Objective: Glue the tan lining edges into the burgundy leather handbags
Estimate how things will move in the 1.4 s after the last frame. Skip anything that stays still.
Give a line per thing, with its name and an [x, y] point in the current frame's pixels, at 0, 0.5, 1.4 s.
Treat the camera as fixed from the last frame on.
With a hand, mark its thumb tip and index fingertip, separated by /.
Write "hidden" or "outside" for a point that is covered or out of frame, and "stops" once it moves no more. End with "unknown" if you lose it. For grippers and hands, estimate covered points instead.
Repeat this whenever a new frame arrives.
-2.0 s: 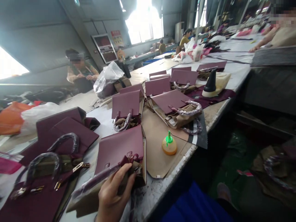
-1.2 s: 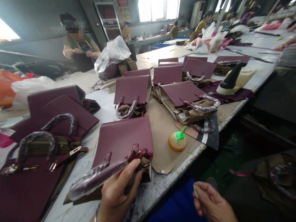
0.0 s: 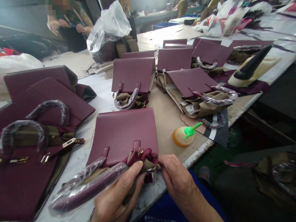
right hand: [164, 165]/[154, 162] [158, 168]/[148, 162] [160, 167]/[153, 174]

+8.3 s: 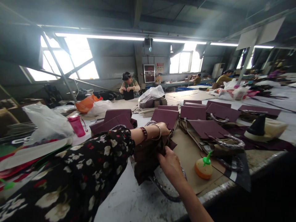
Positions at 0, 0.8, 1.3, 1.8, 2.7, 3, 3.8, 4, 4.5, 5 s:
burgundy leather handbag with tan lining: [150, 157] [153, 162] [154, 157] [156, 153] [154, 154] [152, 156] [146, 163] [148, 162] [148, 165] [150, 161]
right hand: [159, 152]/[159, 153] [163, 127]/[161, 128] [184, 143]/[185, 153] [170, 155]/[170, 155] [166, 158]/[165, 152] [167, 158]/[166, 153] [154, 176]/[158, 183] [164, 164]/[166, 170] [166, 151]/[163, 151] [169, 168]/[168, 156]

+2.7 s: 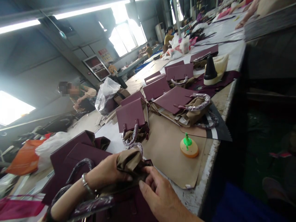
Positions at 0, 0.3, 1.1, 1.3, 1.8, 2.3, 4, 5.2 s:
burgundy leather handbag with tan lining: [121, 197] [121, 198] [120, 214] [120, 212] [121, 220] [125, 202] [129, 189] [136, 191]
glue bottle with green nozzle: [189, 147] [189, 147] [189, 147] [189, 147] [189, 147] [189, 147] [189, 147] [193, 166]
left hand: [133, 176]/[138, 155] [123, 168]/[132, 162] [138, 172]/[134, 174] [138, 170]/[136, 172] [142, 182]/[142, 173] [142, 171]/[144, 168] [139, 165]/[141, 160] [149, 159]/[151, 155]
right hand: [142, 183]/[139, 172] [144, 180]/[141, 171] [139, 220]/[149, 221] [145, 191]/[151, 194] [139, 170]/[138, 171] [155, 184]/[148, 168] [142, 155]/[146, 154] [191, 175]/[186, 155]

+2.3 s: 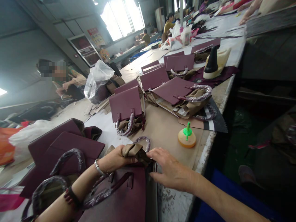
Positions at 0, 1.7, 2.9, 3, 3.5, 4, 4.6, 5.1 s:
burgundy leather handbag with tan lining: [121, 192] [124, 179] [132, 180] [132, 181] [134, 177] [135, 178] [134, 176] [134, 175]
glue bottle with green nozzle: [187, 138] [187, 138] [191, 155] [193, 158] [202, 157] [192, 153] stops
left hand: [140, 161]/[141, 157] [136, 155]/[137, 150] [147, 149]/[149, 145] [148, 148]/[148, 144] [149, 146]/[148, 142] [150, 146]/[153, 142] stops
right hand: [153, 173]/[146, 157] [139, 144]/[144, 144] [191, 164]/[185, 145] [195, 167]/[187, 149] [205, 167]/[191, 151] [193, 159]/[183, 149] [191, 156]/[183, 149] [190, 154]/[182, 150]

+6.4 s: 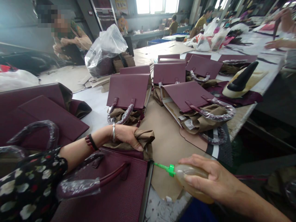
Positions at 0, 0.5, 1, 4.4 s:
burgundy leather handbag with tan lining: [109, 186] [109, 187] [108, 189] outside
glue bottle with green nozzle: [190, 177] [190, 180] [190, 186] [183, 209]
left hand: [143, 155]/[142, 146] [142, 154]/[142, 145] [142, 154]/[142, 146] [121, 176]/[124, 156]
right hand: [187, 180]/[177, 168] [187, 183]/[176, 171] [186, 189]/[175, 175] [180, 211]/[170, 189]

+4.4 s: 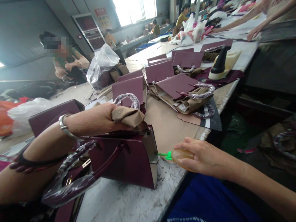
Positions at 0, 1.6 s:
left hand: [136, 130]/[136, 126] [120, 144]/[129, 135]

